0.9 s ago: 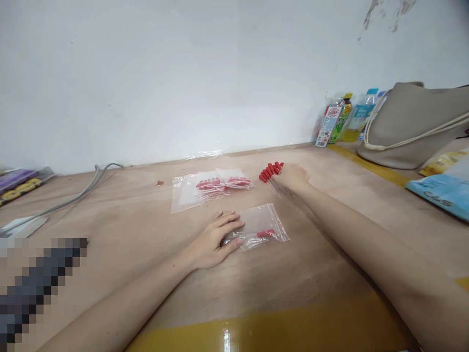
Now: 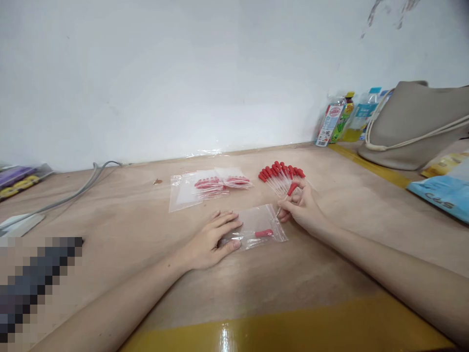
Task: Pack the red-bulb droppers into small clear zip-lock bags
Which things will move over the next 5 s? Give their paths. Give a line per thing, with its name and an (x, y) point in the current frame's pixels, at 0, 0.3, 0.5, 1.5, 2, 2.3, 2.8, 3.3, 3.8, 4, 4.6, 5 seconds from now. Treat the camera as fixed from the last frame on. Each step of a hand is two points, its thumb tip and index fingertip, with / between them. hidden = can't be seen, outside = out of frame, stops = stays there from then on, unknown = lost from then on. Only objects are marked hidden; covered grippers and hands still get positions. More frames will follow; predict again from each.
red-bulb dropper: (286, 200) (266, 214) (265, 221) (252, 229) stops
red-bulb dropper: hidden hidden hidden hidden hidden (289, 193) (274, 206) (260, 222) (248, 225) stops
right hand: (277, 200)/(291, 182) (277, 204)/(284, 201) (277, 222)/(279, 218) (276, 180)/(278, 184) unknown

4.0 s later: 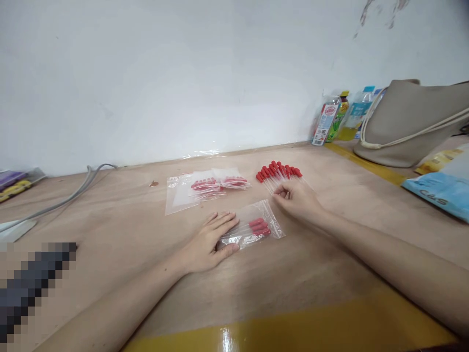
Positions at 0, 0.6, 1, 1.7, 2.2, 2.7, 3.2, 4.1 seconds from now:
red-bulb dropper: hidden hidden (279, 188) (261, 210) (267, 217) (246, 220) stops
right hand: (276, 196)/(275, 198) (270, 184)/(269, 171) (278, 183)/(279, 169) (270, 205)/(275, 202) (276, 219)/(278, 214) (262, 213)/(262, 220) (273, 194)/(273, 193) unknown

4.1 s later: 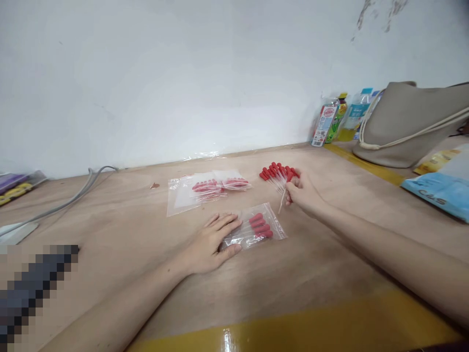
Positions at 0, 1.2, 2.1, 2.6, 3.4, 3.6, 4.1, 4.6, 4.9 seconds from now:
clear zip-lock bag: (252, 227) (253, 225) (251, 226) (256, 225) (245, 178) stops
clear zip-lock bag: (180, 198) (180, 198) (180, 198) (180, 198) (180, 192) (173, 196) (245, 246) (252, 227) (250, 229)
red-bulb dropper: hidden hidden hidden hidden hidden hidden hidden (278, 180) (269, 173)
left hand: (240, 248)/(243, 223) (239, 246)/(241, 216) (239, 246)/(242, 216) (233, 237)/(236, 212) (189, 205)/(185, 198) (181, 211)/(181, 215) (237, 273)/(242, 253) (242, 246)/(247, 235) (236, 239)/(248, 232)

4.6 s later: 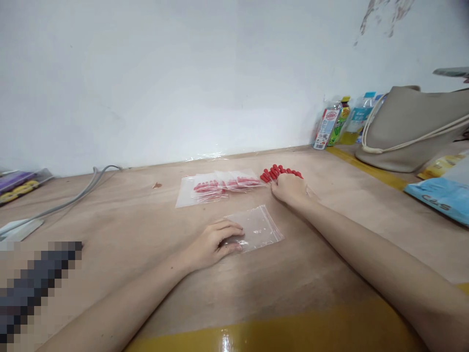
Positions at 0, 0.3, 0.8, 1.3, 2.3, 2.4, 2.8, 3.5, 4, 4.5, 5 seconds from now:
clear zip-lock bag: (252, 229) (251, 230) (252, 227) (248, 220) stops
red-bulb dropper: (279, 182) (270, 175) (285, 199) (266, 215) (257, 226) (255, 226) (254, 226) (249, 229) stops
red-bulb dropper: hidden hidden hidden hidden hidden hidden hidden hidden hidden (276, 175) (279, 200)
left hand: (242, 247)/(248, 237) (237, 241)/(248, 234) (238, 241)/(248, 231) (237, 238)/(243, 220) (232, 239)/(237, 224) stops
right hand: (272, 182)/(275, 187) (272, 182)/(274, 185) (275, 207)/(292, 179) (275, 210)/(281, 206) (273, 224)/(268, 227) (272, 222)/(269, 228) (267, 216)/(273, 220) (278, 204)/(281, 205) (271, 185)/(273, 185) (274, 184)/(279, 186) (275, 199)/(289, 183)

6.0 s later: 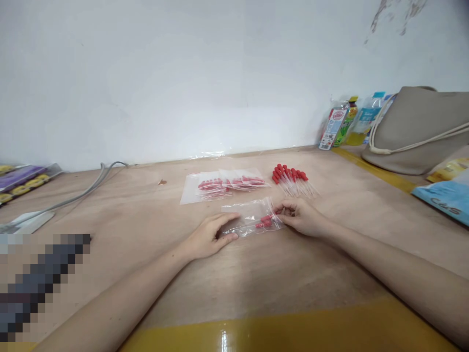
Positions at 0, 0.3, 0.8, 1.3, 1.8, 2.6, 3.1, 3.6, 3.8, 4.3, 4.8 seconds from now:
red-bulb dropper: hidden hidden hidden (290, 173) (292, 196) (254, 217) (249, 218) stops
red-bulb dropper: hidden hidden hidden hidden hidden hidden hidden hidden (282, 172) (288, 194) (272, 203)
right hand: (274, 217)/(272, 218) (273, 212)/(270, 213) (283, 176)/(286, 176) (286, 172)/(289, 177) (291, 192)/(304, 183) (270, 213)/(268, 212) (285, 183)/(287, 183) (280, 178)/(283, 182) (279, 172)/(283, 177) (281, 193)/(295, 181) (282, 193)/(284, 194)

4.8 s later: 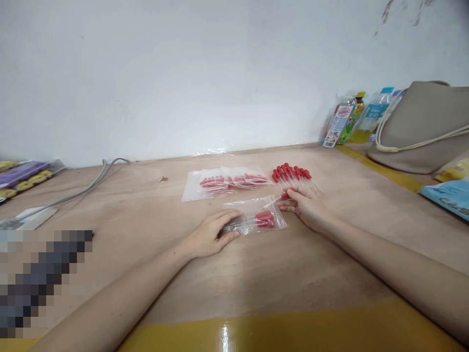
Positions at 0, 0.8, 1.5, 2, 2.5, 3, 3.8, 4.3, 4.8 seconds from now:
red-bulb dropper: (275, 201) (254, 209) (249, 213) (249, 213) (249, 213) (249, 213) hidden hidden hidden
red-bulb dropper: hidden hidden hidden (285, 180) (289, 188) (276, 198) (251, 209) (248, 210) hidden
left hand: (238, 233)/(245, 214) (238, 232)/(245, 211) (238, 233)/(245, 216) (238, 234)/(245, 216) (238, 234)/(245, 216) (238, 234)/(245, 216) (238, 233)/(243, 207) (237, 233)/(246, 216) (230, 220)/(233, 203)
right hand: (284, 191)/(286, 192) (270, 204)/(270, 205) (285, 180)/(287, 181) (280, 178)/(285, 181) (285, 183)/(302, 163) (281, 189)/(287, 187) (263, 199)/(266, 202) (276, 202)/(272, 197) (266, 212)/(263, 207)

